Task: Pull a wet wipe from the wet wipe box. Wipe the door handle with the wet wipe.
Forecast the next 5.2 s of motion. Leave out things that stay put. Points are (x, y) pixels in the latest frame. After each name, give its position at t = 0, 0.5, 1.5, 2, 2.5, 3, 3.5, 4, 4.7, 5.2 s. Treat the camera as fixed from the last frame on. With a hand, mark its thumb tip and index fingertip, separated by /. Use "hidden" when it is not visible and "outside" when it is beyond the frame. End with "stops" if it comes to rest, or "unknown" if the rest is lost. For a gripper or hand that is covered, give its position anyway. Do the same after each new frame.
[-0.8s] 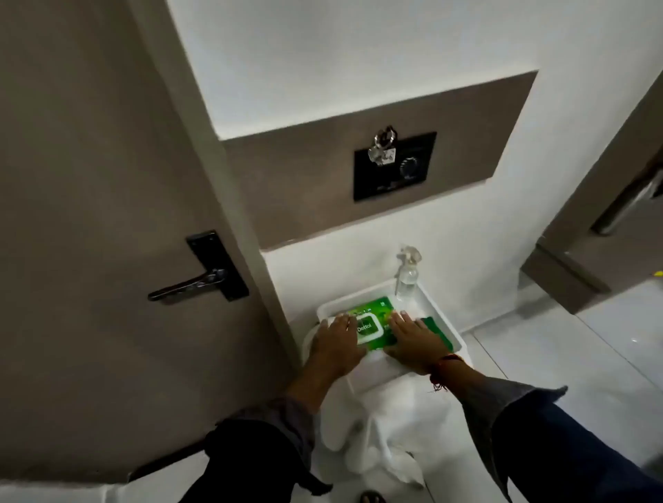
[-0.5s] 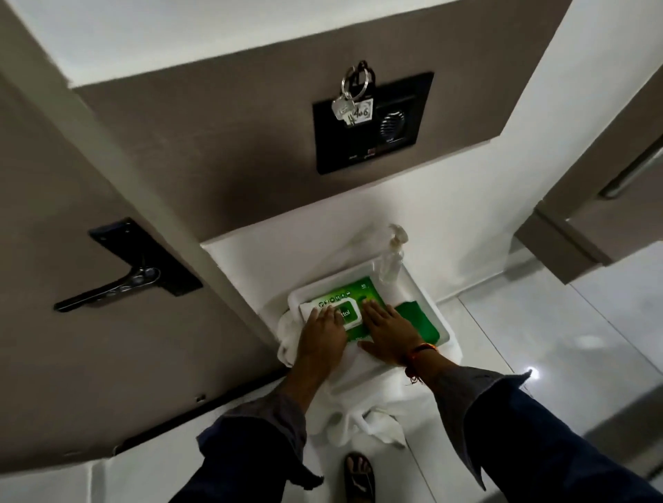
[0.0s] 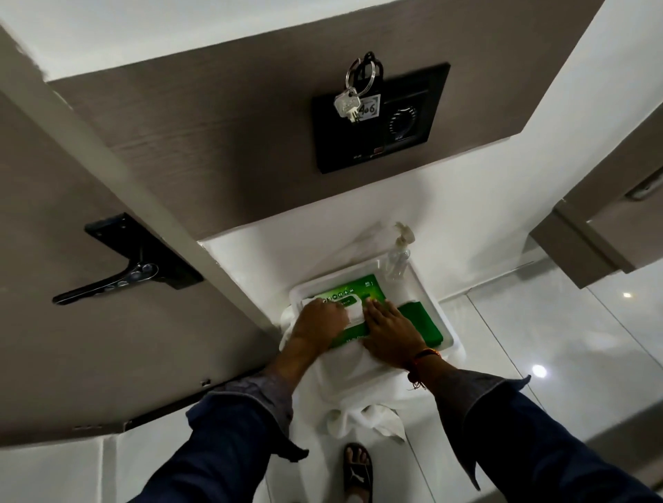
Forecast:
white wet wipe: hidden (341, 313) (325, 312) (184, 321) (77, 326) (57, 310) (69, 297) (107, 289) (151, 265) (141, 264)
green wet wipe pack with white lid: (346, 309) (346, 314) (326, 334) stops
left hand: (336, 317)/(334, 315) (334, 295)/(334, 299) (312, 306)/(308, 332) (155, 327)/(162, 337) (24, 344)/(32, 344) (54, 344)/(61, 320) (78, 344)/(60, 304) (84, 328)/(104, 289) (143, 305)/(154, 268) (136, 305)/(143, 258)
right hand: (360, 334)/(364, 302) (356, 318)/(354, 314) (341, 314)/(345, 315) (213, 322)/(192, 329) (99, 306)/(109, 304) (55, 287)/(72, 281) (121, 274)/(73, 216) (175, 188)/(169, 122) (170, 191)/(164, 123) (172, 190)/(164, 122)

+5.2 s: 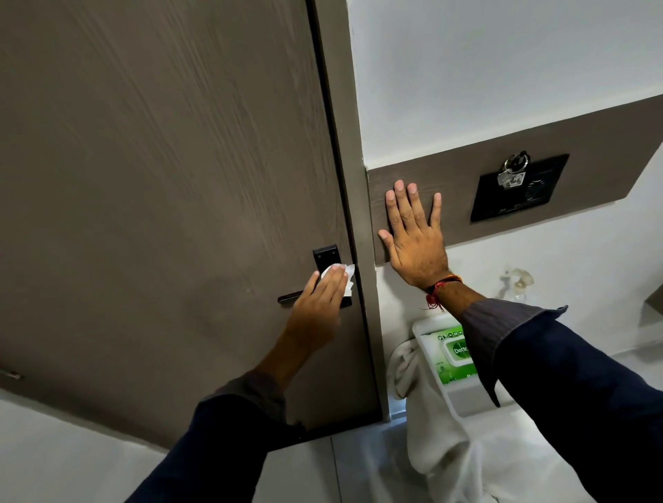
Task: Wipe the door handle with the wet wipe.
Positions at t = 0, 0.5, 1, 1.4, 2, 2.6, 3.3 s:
white wet wipe: (340, 278) (340, 283) (334, 284) (293, 295) stops
left hand: (332, 306)/(342, 273) (323, 305)/(342, 280) (322, 309)/(342, 289) (285, 336)/(288, 296) (336, 312)/(301, 292) (334, 313)/(295, 294) (318, 310)/(302, 291)

